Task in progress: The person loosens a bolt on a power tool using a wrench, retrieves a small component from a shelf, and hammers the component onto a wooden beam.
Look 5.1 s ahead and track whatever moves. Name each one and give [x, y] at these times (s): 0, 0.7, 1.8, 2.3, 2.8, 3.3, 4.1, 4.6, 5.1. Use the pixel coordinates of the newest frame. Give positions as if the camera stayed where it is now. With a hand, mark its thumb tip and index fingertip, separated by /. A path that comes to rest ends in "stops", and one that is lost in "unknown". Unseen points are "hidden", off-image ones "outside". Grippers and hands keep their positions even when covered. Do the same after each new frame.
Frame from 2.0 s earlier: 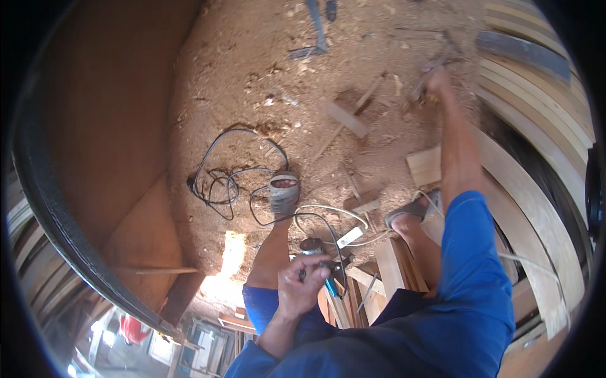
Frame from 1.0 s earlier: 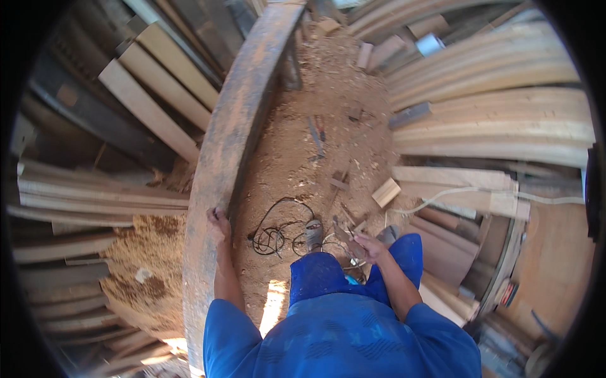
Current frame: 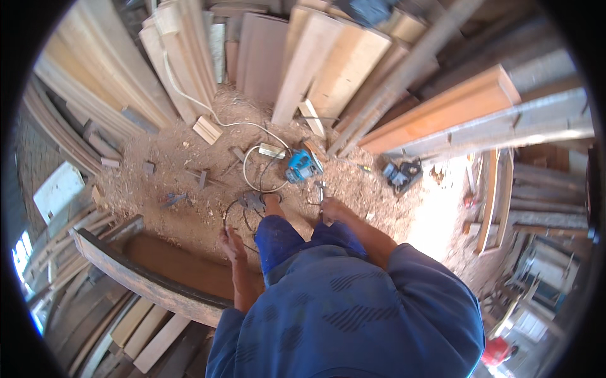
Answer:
wooden-handled hammer: [321, 193] [376, 206] [328, 181] [331, 181] [331, 181] [331, 181] hidden hidden [330, 181]
thin screwdriver with yellow end: [362, 167] [362, 167] [362, 167] [356, 166] [350, 166] [343, 177] [337, 204] [336, 205] [332, 211]
left hand: [229, 227]/[234, 231] [281, 220]/[280, 221] [295, 188]/[297, 187] [303, 190]/[303, 187] [313, 182]/[317, 182] [309, 182]/[315, 180] [302, 190]/[307, 188] [306, 193]/[309, 190] [293, 196]/[294, 196]
right hand: [324, 211]/[325, 211] [372, 223]/[372, 222] [333, 184]/[331, 181] [308, 193]/[306, 194] [335, 169]/[335, 169] [346, 175]/[343, 174] [334, 192]/[333, 191] [329, 192]/[329, 190] [327, 187]/[324, 183]

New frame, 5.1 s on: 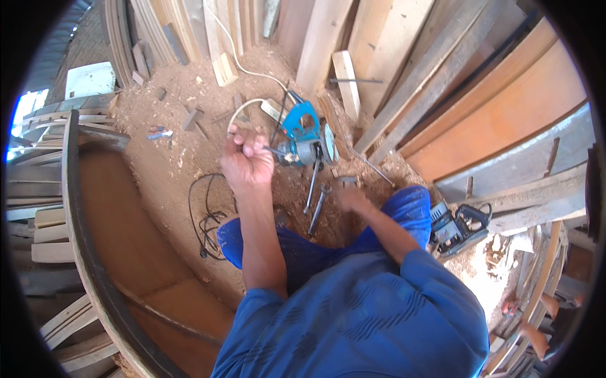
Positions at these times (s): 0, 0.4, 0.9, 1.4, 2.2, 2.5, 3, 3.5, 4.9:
wooden-handled hammer: [347, 183] [350, 181] [336, 166] [313, 171] [339, 188] [320, 142] [338, 136] [321, 145] [307, 174]
thin screwdriver with yellow end: [271, 149] [264, 147] [256, 144] [246, 154] [258, 155] [273, 163] [271, 140] [278, 160] [261, 158]
left hand: [243, 126]/[242, 122] [229, 133]/[228, 134] [220, 131]/[218, 137] [211, 136]/[211, 149] [216, 137]/[216, 149] [232, 136]/[238, 139] [244, 131]/[250, 121] [238, 128]/[252, 117] [221, 137]/[222, 154]
right hand: [340, 197]/[340, 191] [352, 199]/[354, 194] [323, 186]/[320, 187] [300, 194]/[307, 198] [301, 189]/[299, 173] [304, 170]/[306, 175] [309, 169]/[315, 173] [300, 180]/[308, 183] [297, 189]/[295, 174]

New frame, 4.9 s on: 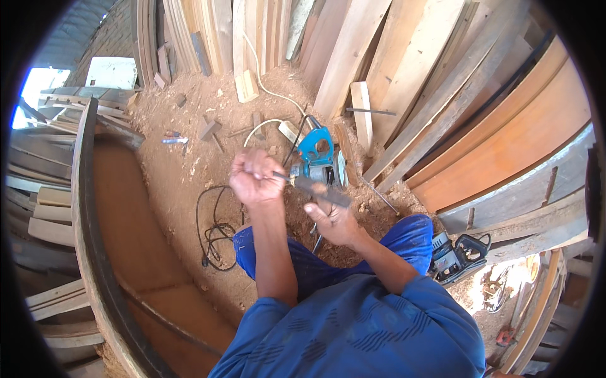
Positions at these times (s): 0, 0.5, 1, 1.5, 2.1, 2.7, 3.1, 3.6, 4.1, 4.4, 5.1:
wooden-handled hammer: [322, 194] [324, 175] [353, 164] [333, 165] [325, 187] [322, 191] [339, 169] [336, 172] [338, 168] [335, 168] [322, 198]
thin screwdriver with yellow end: [280, 176] [292, 183] [299, 163] [291, 173] [273, 174] [277, 174] [297, 174] [301, 175] [299, 176] [296, 177] [281, 178]
left hand: [242, 152]/[241, 168] [252, 148]/[260, 157] [265, 142]/[274, 135] [253, 146]/[256, 155] [236, 153]/[235, 168] [241, 150]/[241, 163] [257, 147]/[273, 136] [264, 144]/[273, 138] [259, 145]/[272, 146] [257, 147]/[260, 157] [239, 154]/[239, 168]
right hand: [309, 208]/[307, 195] [308, 194]/[312, 204] [320, 190]/[324, 195] [318, 192]/[329, 201] [317, 215]/[312, 198] [318, 214]/[318, 214] [312, 192]/[314, 196] [314, 191]/[337, 201] [313, 194]/[316, 196] [315, 197]/[322, 203] [318, 221]/[317, 211]

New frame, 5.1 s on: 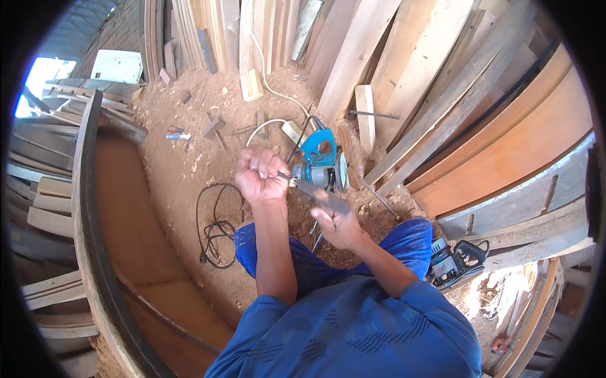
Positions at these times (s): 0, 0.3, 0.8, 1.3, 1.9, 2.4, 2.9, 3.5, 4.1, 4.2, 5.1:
wooden-handled hammer: [323, 198] [329, 187] [350, 164] [334, 169] [362, 236] [354, 229] [342, 167] [332, 168] [333, 188] [334, 193] [337, 246]
thin screwdriver with yellow end: [283, 176] [275, 179] [294, 163] [300, 177] [278, 172] [279, 178] [292, 170] [285, 171] [281, 176] [285, 179] [300, 197]
silver router bit: hidden hidden [259, 136] hidden hidden hidden [261, 140] [247, 142] [233, 145] [238, 140] [259, 147]
left hand: [242, 150]/[242, 165] [244, 152]/[242, 164] [261, 142]/[276, 138] [263, 142]/[271, 142] [243, 150]/[240, 166] [241, 152]/[239, 167] [258, 144]/[273, 138] [252, 146]/[252, 157] [243, 147]/[249, 161] [239, 143]/[254, 151] [262, 149]/[275, 158]
right hand: [319, 220]/[318, 210] [320, 202]/[320, 207] [319, 189]/[322, 191] [313, 193]/[329, 202] [318, 222]/[316, 210] [320, 215]/[316, 205] [315, 190]/[319, 196] [317, 195]/[330, 206] [324, 204]/[325, 207] [331, 209]/[333, 211] [318, 211]/[318, 214]

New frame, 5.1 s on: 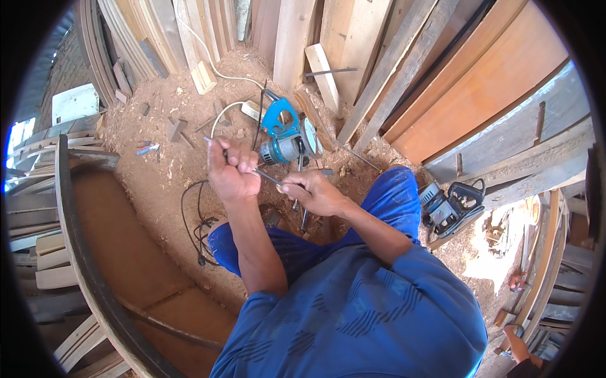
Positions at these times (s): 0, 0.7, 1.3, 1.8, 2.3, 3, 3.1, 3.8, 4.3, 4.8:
silver router bit: [207, 139] [189, 164] [198, 186] hidden hidden [151, 167] [88, 186] hidden hidden hidden
small dark metal collet sleeve: hidden hidden hidden [228, 179] [228, 176] [239, 175] [241, 175] [253, 173] [253, 152] [250, 156]
left hand: [211, 140]/[226, 145] [194, 167]/[209, 170] [201, 191]/[219, 185] [224, 186]/[245, 193] [220, 182]/[237, 186] [155, 178]/[163, 183] [93, 199]/[100, 202] [98, 314]/[99, 318] [97, 316]/[96, 321] [79, 309]/[74, 318]
right hand: [289, 186]/[291, 189] [329, 188]/[332, 189] [286, 184]/[288, 178] [233, 179]/[223, 181] [233, 170]/[225, 171] [257, 171]/[248, 173] [258, 173]/[249, 171] [251, 183]/[249, 176] [260, 151]/[246, 156] [258, 151]/[250, 150]

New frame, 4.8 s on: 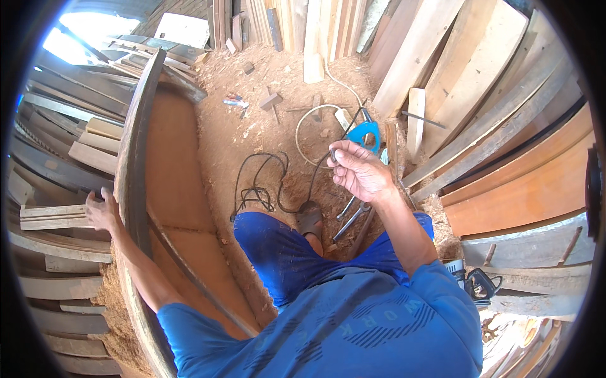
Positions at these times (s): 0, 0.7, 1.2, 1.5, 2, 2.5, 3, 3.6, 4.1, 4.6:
small dark metal collet sleeve: [333, 154] [332, 167] [301, 149] [296, 145] [297, 146] [307, 148] [324, 153] [325, 162] [323, 155] [337, 166]
dark-tipped router bit: hidden hidden hidden hidden hidden hidden hidden hidden [401, 187] [366, 169]
left hand: [109, 187]/[98, 191] [328, 173]/[337, 159] [295, 151]/[305, 145] [290, 147]/[298, 141] [290, 148]/[298, 141] [300, 149]/[306, 140] [322, 160]/[324, 147] [326, 171]/[327, 154] [316, 157]/[318, 144] [334, 171]/[334, 157]
right hand: [341, 153]/[335, 150] [334, 176]/[345, 157] [369, 169]/[369, 168] [387, 194]/[393, 194] [393, 216]/[398, 213] [418, 199]/[417, 199] [400, 218]/[401, 211] [400, 217]/[402, 212] [397, 193]/[399, 191] [374, 173]/[376, 162]

